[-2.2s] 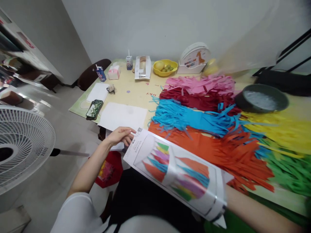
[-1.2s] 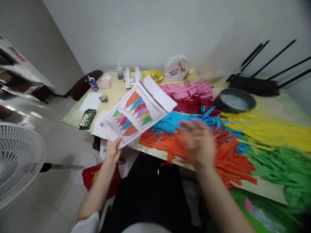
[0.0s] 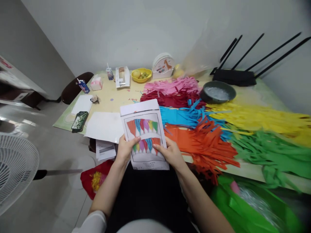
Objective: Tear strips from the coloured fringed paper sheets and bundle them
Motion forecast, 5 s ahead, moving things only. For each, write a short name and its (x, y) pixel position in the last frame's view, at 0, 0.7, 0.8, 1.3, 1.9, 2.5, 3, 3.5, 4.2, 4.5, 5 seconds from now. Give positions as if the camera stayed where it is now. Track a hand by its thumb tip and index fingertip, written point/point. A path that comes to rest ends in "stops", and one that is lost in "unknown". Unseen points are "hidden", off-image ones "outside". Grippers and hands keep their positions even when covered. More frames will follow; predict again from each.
tassel garland packet with printed card: (145, 135) (151, 154) (151, 157) (152, 166) (153, 169) (154, 170) (154, 172) (155, 172) (146, 169) (121, 168) (106, 168)
left hand: (141, 137)/(136, 132) (135, 135)/(134, 128) (135, 136)/(135, 133) (138, 142)/(136, 138) (140, 146)/(144, 144) (145, 143)/(148, 146) (144, 146)/(149, 146) (144, 149)/(154, 147) (137, 152)/(141, 149) (114, 155)/(116, 154) (112, 158)/(114, 157)
right hand: (152, 145)/(152, 139) (169, 138)/(171, 135) (170, 139)/(169, 139) (168, 145)/(168, 138) (168, 150)/(161, 149) (167, 147)/(161, 147) (168, 151)/(161, 150) (160, 152)/(154, 151) (155, 154)/(148, 151) (131, 151)/(128, 152) (120, 140)/(116, 136)

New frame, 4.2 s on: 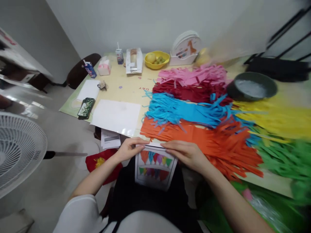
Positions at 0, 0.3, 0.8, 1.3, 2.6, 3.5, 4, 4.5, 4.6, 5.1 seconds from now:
tassel garland packet with printed card: (155, 166) (127, 161) (111, 158) (112, 169) (96, 153) (93, 149) (93, 157) (102, 157) (101, 156) (105, 151)
glossy white sticker sheet: (117, 116) (117, 116) (111, 116) (108, 117) (114, 116) (112, 109) (111, 98) (112, 99) (114, 101) (120, 116)
left hand: (146, 147)/(150, 144) (120, 147)/(122, 146) (117, 148)/(119, 148) (125, 168)/(126, 166) (114, 139)/(114, 140) (111, 137)/(110, 139) (113, 144)/(112, 147) (110, 147)/(110, 148) (109, 145)/(108, 147) (114, 135)/(113, 136)
right hand: (166, 151)/(158, 147) (139, 145)/(135, 145) (126, 131)/(122, 127) (114, 131)/(109, 127) (117, 126)/(114, 122) (125, 103)/(128, 104) (127, 100)/(130, 99) (129, 101)/(131, 100) (130, 102)/(131, 102) (119, 115)/(116, 110)

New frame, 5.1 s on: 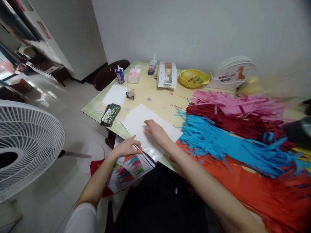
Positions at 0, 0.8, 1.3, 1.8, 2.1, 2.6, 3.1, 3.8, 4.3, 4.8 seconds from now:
tassel garland packet with printed card: (130, 170) (131, 170) (168, 201) outside outside outside outside hidden hidden hidden
glossy white sticker sheet: (151, 131) (152, 128) (152, 128) (152, 128) (152, 128) (152, 128) (152, 128) (152, 128) (151, 141) (167, 164)
left hand: (143, 153)/(141, 152) (144, 152)/(141, 152) (159, 162)/(159, 159) (221, 194)/(217, 193) (225, 203)/(225, 197) (225, 200)/(224, 195) (228, 205)/(225, 197) (199, 175)/(191, 178) (150, 153)/(148, 158) (157, 196)/(155, 190)
right hand: (150, 129)/(146, 122) (142, 132)/(140, 129) (192, 134)/(198, 124) (279, 211)/(295, 202) (291, 224)/(303, 206) (259, 230)/(275, 209) (245, 208)/(244, 196) unknown

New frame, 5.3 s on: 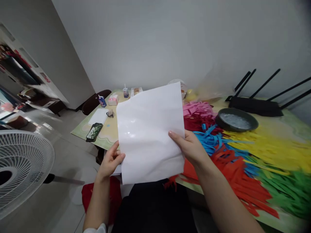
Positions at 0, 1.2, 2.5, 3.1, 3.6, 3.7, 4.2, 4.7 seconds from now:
glossy white sticker sheet: (151, 134) (145, 139) (146, 142) (144, 136) (141, 134) (140, 135) (123, 132) (123, 132)
left hand: (124, 154)/(125, 141) (121, 161)/(121, 149) (119, 148)/(115, 136) (119, 140)/(119, 129) (118, 138)/(116, 129) (117, 138)/(115, 129) (111, 130)/(110, 127) (171, 152)/(173, 148)
right hand: (168, 132)/(163, 133) (168, 133)/(159, 132) (167, 129)/(158, 126) (164, 123)/(158, 120) (158, 124)/(152, 120) (154, 124)/(149, 121) (190, 152)/(187, 151) (198, 173)/(194, 167)

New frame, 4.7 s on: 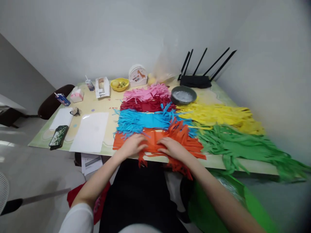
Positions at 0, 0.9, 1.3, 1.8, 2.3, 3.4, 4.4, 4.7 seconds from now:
orange fringed paper sheet: (153, 139) (153, 139) (156, 141) (157, 139) (151, 130) (145, 133) (150, 131) (150, 133)
left hand: (137, 139)/(139, 135) (148, 139)/(150, 140) (150, 148)/(152, 146) (153, 141)/(154, 142) (113, 124)/(112, 126) (138, 130)/(135, 134) (136, 125)/(139, 124) (128, 132)/(139, 128)
right hand: (160, 150)/(158, 146) (156, 149)/(151, 141) (164, 149)/(162, 150) (160, 149)/(156, 147) (161, 139)/(158, 137) (152, 132)/(150, 122) (165, 126)/(161, 124) (167, 128)/(163, 130)

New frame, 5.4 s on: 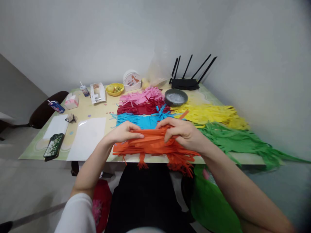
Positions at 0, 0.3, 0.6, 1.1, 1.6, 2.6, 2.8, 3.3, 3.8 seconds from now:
orange fringed paper sheet: (151, 138) (149, 137) (148, 136) (150, 136) (157, 133) (154, 135) (152, 137) stops
left hand: (145, 137)/(135, 140) (142, 135)/(133, 138) (139, 133)/(133, 136) (142, 133)/(140, 130) (153, 138)/(155, 116) (140, 136)/(149, 128) (147, 143)/(151, 131) (143, 137)/(135, 135) (142, 135)/(136, 135)
right hand: (177, 136)/(166, 144) (159, 135)/(152, 123) (155, 132)/(158, 135) (160, 130)/(165, 135) (161, 126)/(175, 130) (166, 136)/(156, 121) (159, 129)/(158, 132) (161, 127)/(162, 130) (163, 130)/(160, 128)

